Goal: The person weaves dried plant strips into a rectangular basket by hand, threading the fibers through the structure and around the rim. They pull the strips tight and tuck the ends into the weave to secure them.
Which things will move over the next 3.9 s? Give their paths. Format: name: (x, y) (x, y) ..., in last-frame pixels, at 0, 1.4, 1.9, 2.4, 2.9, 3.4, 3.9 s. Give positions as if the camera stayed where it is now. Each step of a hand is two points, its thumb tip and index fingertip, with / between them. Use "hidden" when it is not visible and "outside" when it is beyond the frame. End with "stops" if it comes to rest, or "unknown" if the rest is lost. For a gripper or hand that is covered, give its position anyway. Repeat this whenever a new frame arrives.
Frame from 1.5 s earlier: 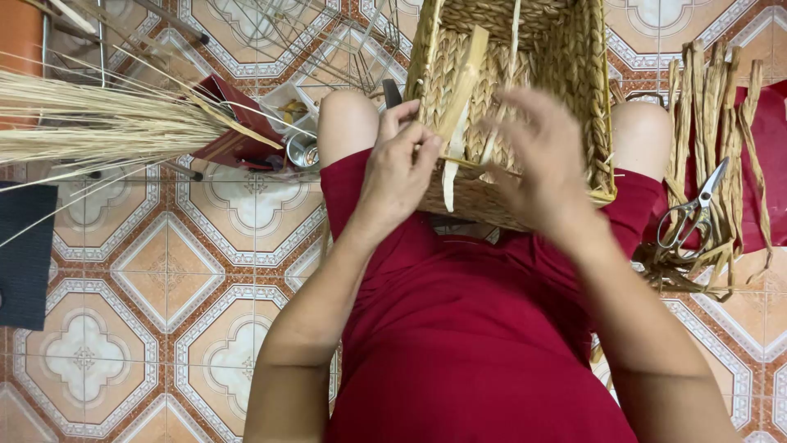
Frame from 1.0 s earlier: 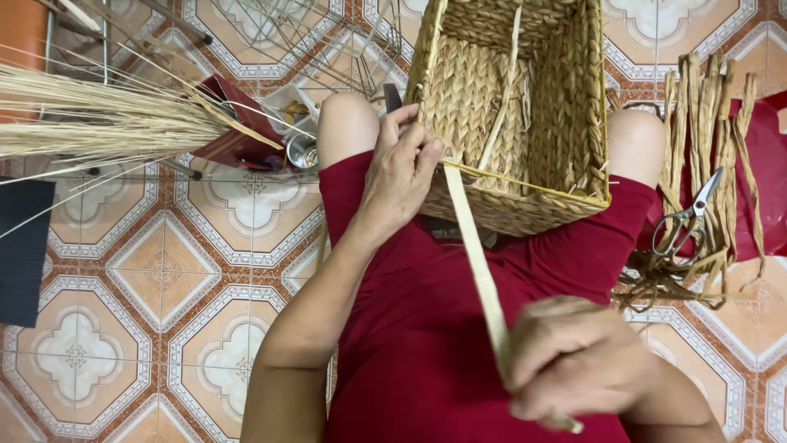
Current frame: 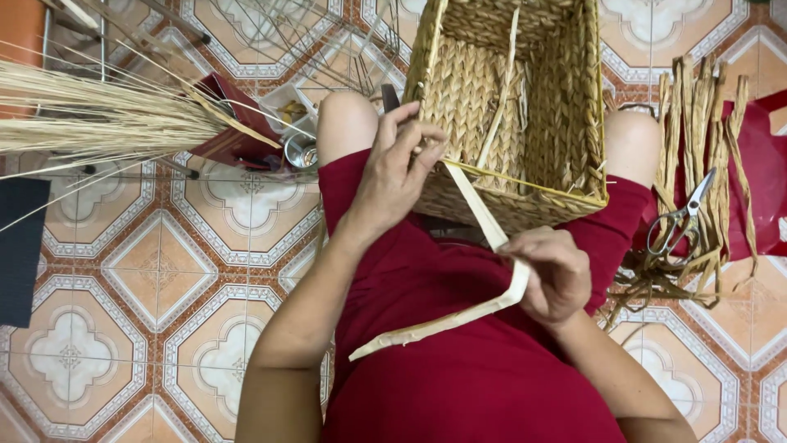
flat dried plant strip: (514, 283) (522, 58) (499, 46) (475, 67) (462, 109) (501, 306) (604, 291)
left hand: (440, 145)/(439, 139) (442, 170)/(436, 155) (443, 171)/(431, 152) (433, 180)/(437, 147) (447, 150)/(438, 151) (440, 150)/(430, 154) (442, 153)/(439, 147)
right hand: (519, 270)/(531, 258) outside (507, 27)/(485, 52) (468, 81)/(455, 95) (453, 198)/(452, 183) (558, 343)/(538, 333) (543, 266)/(533, 250)

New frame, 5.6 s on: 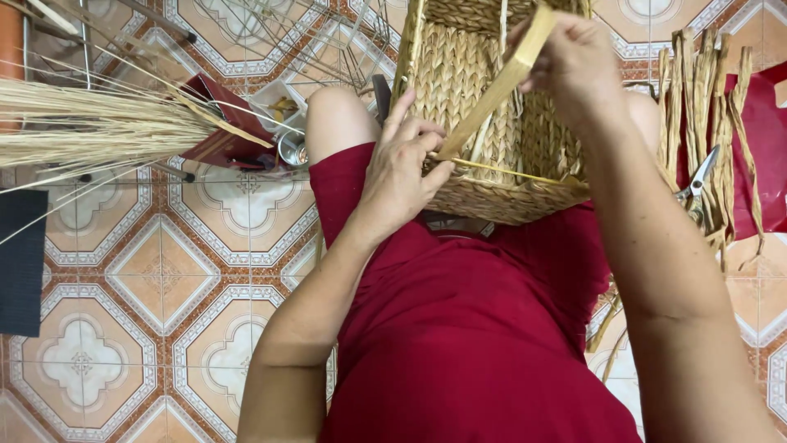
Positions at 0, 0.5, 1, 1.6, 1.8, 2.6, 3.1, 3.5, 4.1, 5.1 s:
flat dried plant strip: (523, 55) (512, 62) (506, 63) (469, 82) (465, 88) (477, 283) (605, 277) (543, 319) (509, 48) (493, 69)
left hand: (447, 167)/(441, 156) (438, 164)/(432, 149) (440, 166)/(432, 149) (440, 147)/(431, 158) (439, 138)/(431, 150) (438, 140)/(428, 152) (447, 159)/(445, 146) (450, 155)/(464, 160) (448, 152)/(444, 153) (434, 168)/(433, 149)
right hand: (542, 12)/(518, 36) (520, 36)/(496, 57) (511, 39)/(490, 63) (500, 113)/(508, 95) (462, 173)/(468, 158) (501, 252)/(484, 227) (542, 244)/(530, 238) (516, 292)/(506, 271) (551, 3)/(536, 3) (499, 40)/(482, 58)

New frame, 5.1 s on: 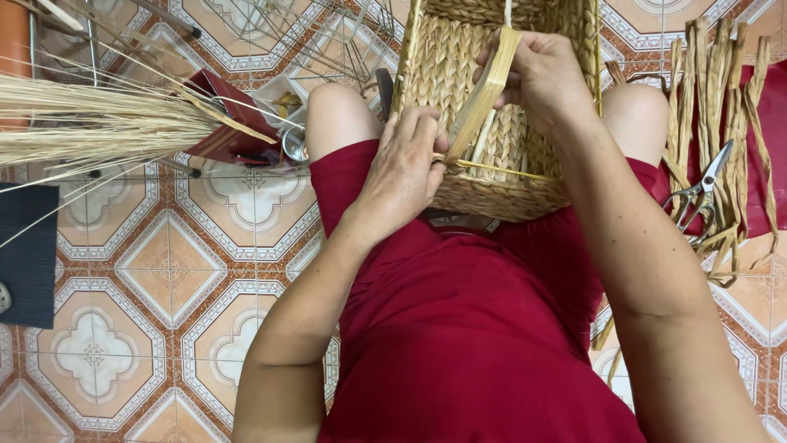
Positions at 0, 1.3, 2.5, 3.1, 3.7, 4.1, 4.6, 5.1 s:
flat dried plant strip: (499, 62) (477, 120) (590, 238) (623, 111) (535, 94) (517, 108) (536, 70) (486, 178)
left hand: (438, 164)/(437, 144) (450, 140)/(437, 149) (450, 156)/(465, 146) (465, 169)/(469, 159) (458, 159)/(460, 145) (451, 159)/(451, 160) (452, 162)/(465, 141) (471, 157)/(468, 157)
right hand: (505, 31)/(488, 51) (438, 188)/(451, 171) (533, 217)/(516, 212) (599, 101)/(583, 101) (556, 182)/(541, 179) (497, 141)/(494, 134) (510, 114)/(510, 117) (487, 194)/(496, 173)

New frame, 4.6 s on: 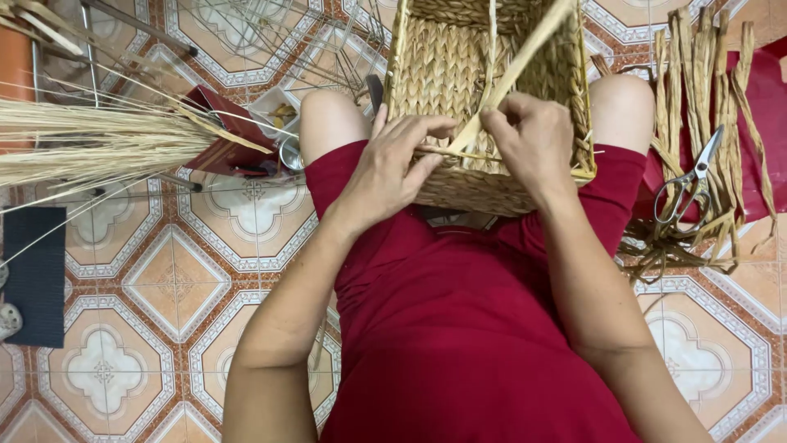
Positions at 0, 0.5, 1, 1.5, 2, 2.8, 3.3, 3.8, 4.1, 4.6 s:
flat dried plant strip: (516, 68) (474, 174) (478, 180) (506, 200) (556, 178) (542, 76) (514, 251) (499, 237) (494, 241) (511, 230)
left hand: (440, 160)/(452, 139) (459, 155)/(456, 155) (450, 161)/(456, 155) (440, 166)/(461, 151) (434, 167)/(455, 153) (432, 164)/(452, 138) (433, 164)/(450, 144) (439, 159)/(447, 152) (461, 168)/(454, 152) (467, 159)/(455, 140)
right hand: (494, 111)/(494, 115) (476, 190)/(484, 170) (492, 181)/(485, 196) (519, 215)/(510, 207) (545, 147)/(511, 151) (557, 60)/(527, 69) (515, 245)/(497, 247) (483, 236)/(497, 212) (480, 191)/(492, 204) (480, 152)/(462, 144)

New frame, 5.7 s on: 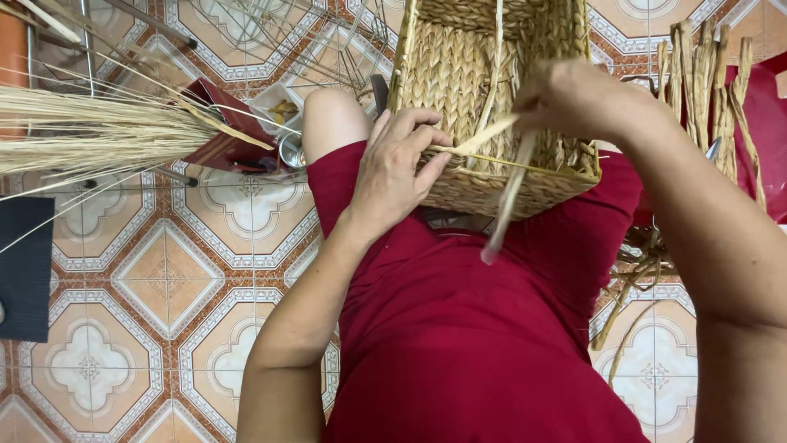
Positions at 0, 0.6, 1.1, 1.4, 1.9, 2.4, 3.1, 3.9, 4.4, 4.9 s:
flat dried plant strip: (523, 129) (526, 67) (520, 69) (508, 73) (501, 82) (479, 115) (491, 238) (582, 242) (512, 114) (478, 171)
left hand: (448, 158)/(441, 144) (442, 159)/(436, 147) (442, 161)/(437, 151) (441, 163)/(432, 144) (444, 164)/(432, 141) (440, 165)/(446, 159) (447, 170)/(464, 159) (430, 155)/(470, 154) (471, 155)/(451, 159) (464, 166)/(465, 158)
right hand: (518, 116)/(514, 107) (541, 25)/(524, 45) (534, 37)/(525, 44) (519, 38)/(511, 46) (504, 51)/(497, 57) (474, 105)/(471, 111) (473, 240)/(468, 229) (651, 279)/(630, 277) (641, 132)/(616, 130) (485, 190)/(482, 176)

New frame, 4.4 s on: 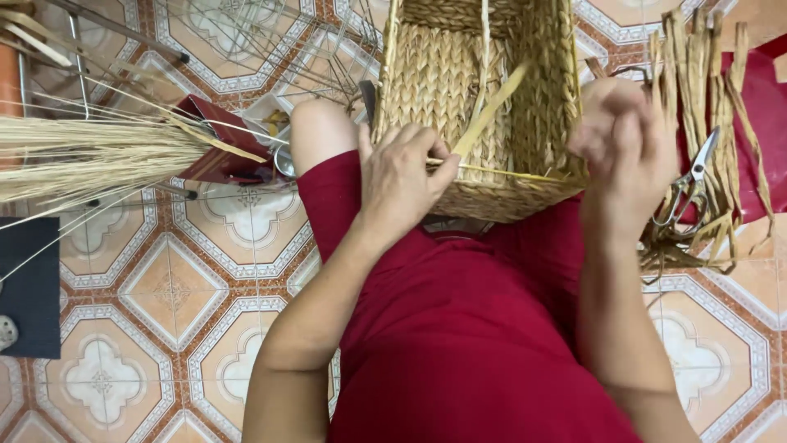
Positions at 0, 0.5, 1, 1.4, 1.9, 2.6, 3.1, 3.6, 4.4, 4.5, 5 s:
rectangular woven basket: (480, 96) (481, 96) (478, 96) (479, 94) (478, 91) (481, 87) (481, 88) (479, 84) (478, 81) stops
flat dried plant strip: (492, 111) (465, 169) (474, 197) (548, 204) (547, 100) (491, 193) (569, 157) (500, 173) (502, 201) (504, 207) (554, 132)
left hand: (455, 153)/(435, 159) (449, 165)/(449, 157) (451, 168)/(456, 153) (453, 163)/(458, 157) (475, 155)/(464, 145) (460, 164)/(472, 157) (461, 167)/(486, 152) (485, 163)/(484, 164) (479, 170)/(489, 168) (481, 168)/(491, 166) (475, 173)/(504, 152)
right hand: (619, 121)/(596, 121) (473, 188)/(469, 173) (485, 206)/(483, 207) (577, 213)/(539, 213) (551, 171)/(519, 167) (505, 210)/(506, 204) (614, 170)/(565, 158) (531, 198)/(515, 178) (509, 219)/(507, 212) (516, 227)/(507, 228) (600, 150)/(554, 135)

